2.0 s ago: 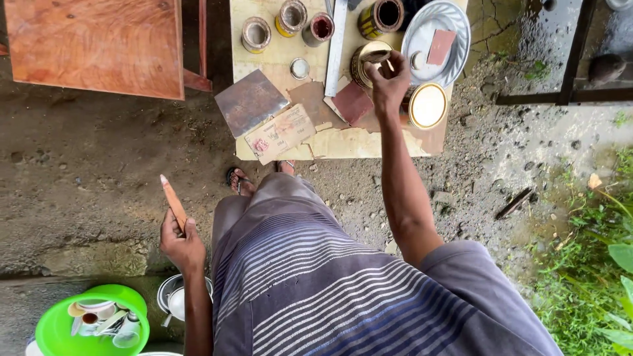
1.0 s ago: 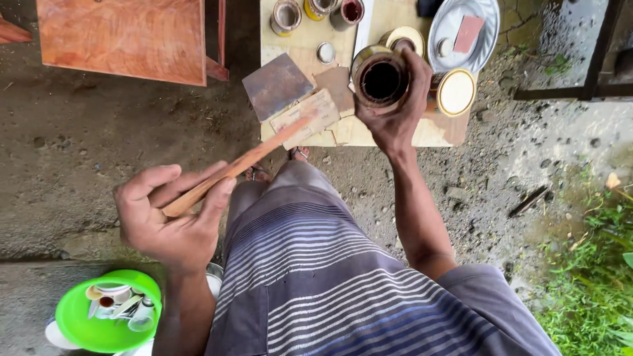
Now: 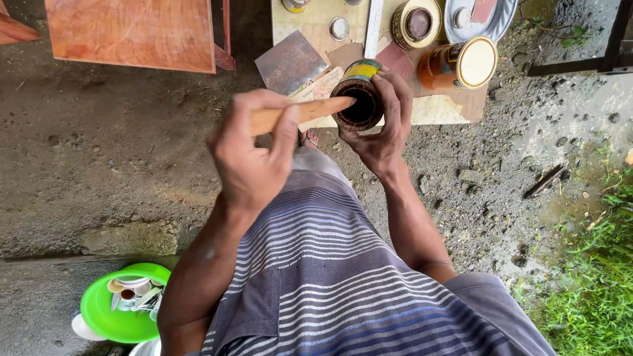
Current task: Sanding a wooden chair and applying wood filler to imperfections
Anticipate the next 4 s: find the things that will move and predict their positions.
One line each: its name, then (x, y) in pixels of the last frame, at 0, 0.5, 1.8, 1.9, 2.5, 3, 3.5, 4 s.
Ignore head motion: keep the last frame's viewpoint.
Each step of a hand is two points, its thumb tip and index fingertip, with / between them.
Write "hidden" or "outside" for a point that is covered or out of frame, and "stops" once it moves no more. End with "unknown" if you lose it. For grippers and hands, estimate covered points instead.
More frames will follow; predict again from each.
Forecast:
pointed wooden stick: (292, 114) (266, 109) (269, 140) (271, 137) (282, 131) (287, 135) (296, 131) (289, 130)
left hand: (290, 106)/(284, 100) (225, 95)/(215, 93) (263, 161)/(262, 146) (263, 158)/(267, 139) (271, 141)/(297, 119) (276, 144)/(281, 131) (282, 144)/(298, 120) (279, 145)/(301, 119)

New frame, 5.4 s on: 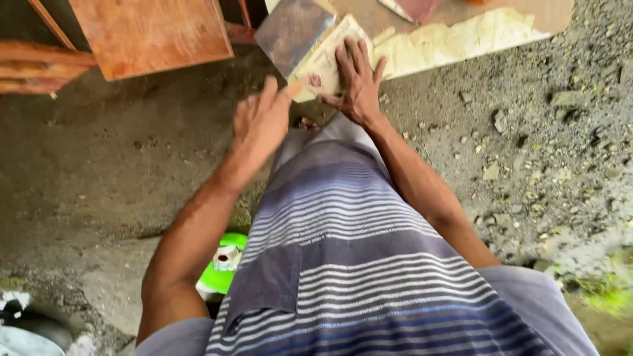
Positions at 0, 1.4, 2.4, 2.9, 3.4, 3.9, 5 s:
pointed wooden stick: (289, 94) (307, 116) (296, 105) (296, 102) (294, 104) (299, 115) (300, 98)
left hand: (288, 109)/(293, 90) (293, 141)/(296, 116) (280, 132)/(308, 94) (280, 127)/(310, 90) (279, 126)/(306, 91) (282, 130)/(306, 99) (285, 128)/(308, 98)

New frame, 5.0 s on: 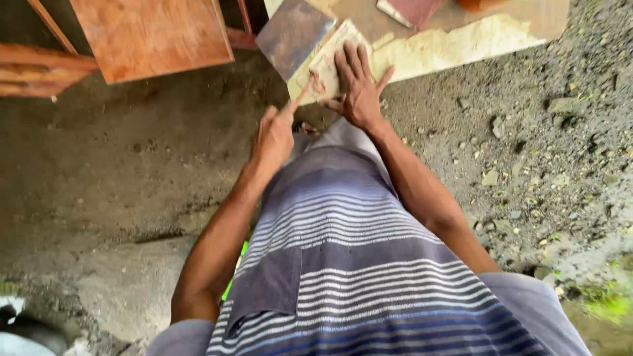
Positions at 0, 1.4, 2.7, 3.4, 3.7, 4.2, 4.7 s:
pointed wooden stick: (298, 100) (297, 104) (297, 106) (293, 113) (307, 116) (298, 111) (296, 109)
left hand: (283, 130)/(305, 100) (284, 132)/(310, 100) (285, 123)/(306, 96) (279, 133)/(291, 108) (294, 130)/(305, 110) (279, 128)/(307, 92) (272, 131)/(306, 93)
right hand: (315, 102)/(336, 52) (317, 102)/(335, 53) (316, 100)/(335, 50) (325, 66)/(346, 32) (323, 63)/(341, 40) stops

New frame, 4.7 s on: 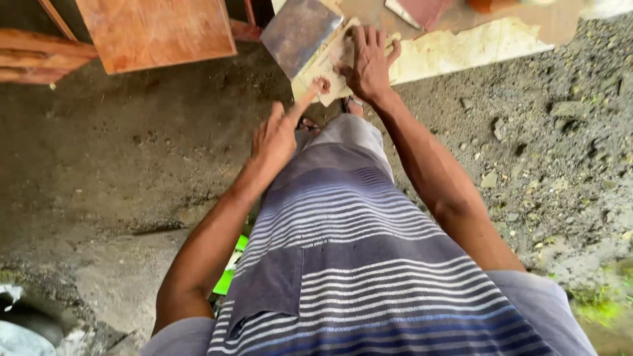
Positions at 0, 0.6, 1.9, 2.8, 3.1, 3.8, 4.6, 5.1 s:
left hand: (276, 125)/(313, 88) (276, 120)/(308, 89) (289, 122)/(290, 132) (300, 124)/(290, 120) (286, 124)/(282, 139) (281, 109)/(307, 86) (273, 117)/(313, 87) (282, 112)/(284, 103)
right hand: (329, 56)/(353, 33) (337, 59)/(352, 33) (332, 57)/(360, 19) (343, 62)/(355, 32) (334, 55)/(356, 24) (332, 60)/(359, 17) (335, 60)/(360, 19) (334, 51)/(361, 12)

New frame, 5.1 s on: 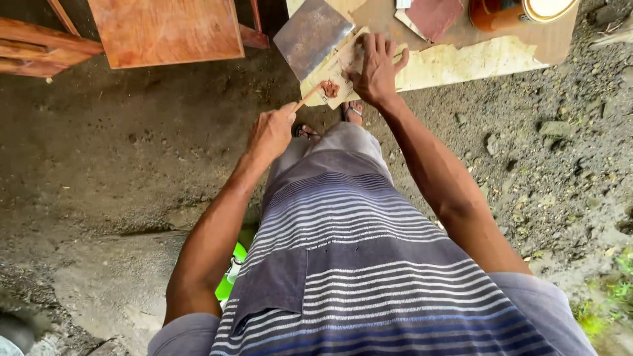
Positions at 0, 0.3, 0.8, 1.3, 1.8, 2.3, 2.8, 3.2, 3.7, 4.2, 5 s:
pointed wooden stick: (302, 102) (313, 113) (304, 108) (301, 112) (305, 110) (306, 109) (303, 106) (292, 89) outside outside outside
beige sandpaper piece with filler: (344, 68) (344, 68) (344, 68) (344, 68) (344, 68) (344, 68) (344, 68) (344, 68) (344, 68) (344, 68) (363, 51)
square metal scraper: (313, 38) (313, 38) (313, 38) (313, 38) (313, 38) (313, 38) (313, 38) (313, 38) (313, 38) (319, 32) (246, 129)
left hand: (292, 117)/(294, 108) (296, 131)/(311, 110) (288, 124)/(295, 103) (284, 127)/(310, 102) (280, 126)/(309, 99) (289, 134)/(297, 110) (280, 131)/(298, 109) (281, 114)/(285, 89) (344, 16)/(352, 3) (307, 28)/(295, 3) (243, 127)/(243, 125)
right hand: (342, 63)/(370, 27) (342, 66)/(368, 32) (341, 66)/(370, 31) (340, 69)/(365, 33) (343, 66)/(364, 35) (340, 71)/(369, 30) (344, 72)/(367, 30) (346, 69)/(365, 35) (375, 109)/(383, 93) (371, 122)/(374, 113) (353, 89)/(351, 93)

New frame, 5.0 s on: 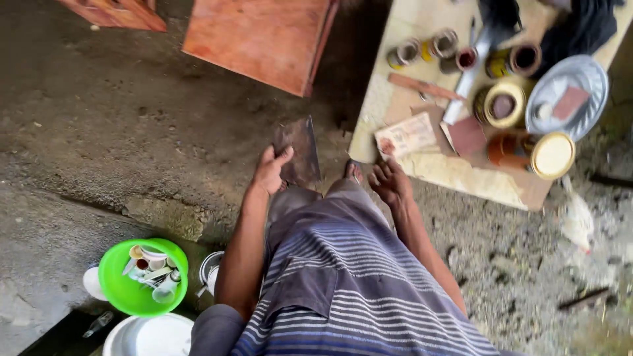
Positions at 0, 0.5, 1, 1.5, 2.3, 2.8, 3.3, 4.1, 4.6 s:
beige sandpaper piece with filler: (405, 136) (321, 142) (106, 71) outside outside outside outside outside outside
square metal scraper: (298, 150) (192, 180) (76, 172) outside outside outside outside outside outside
left hand: (296, 148)/(292, 146) (203, 165)/(204, 167) (94, 164)/(107, 167) outside outside outside outside outside outside
right hand: (388, 160)/(383, 162) (334, 173)/(332, 161) (74, 57)/(74, 56) outside outside outside outside outside outside

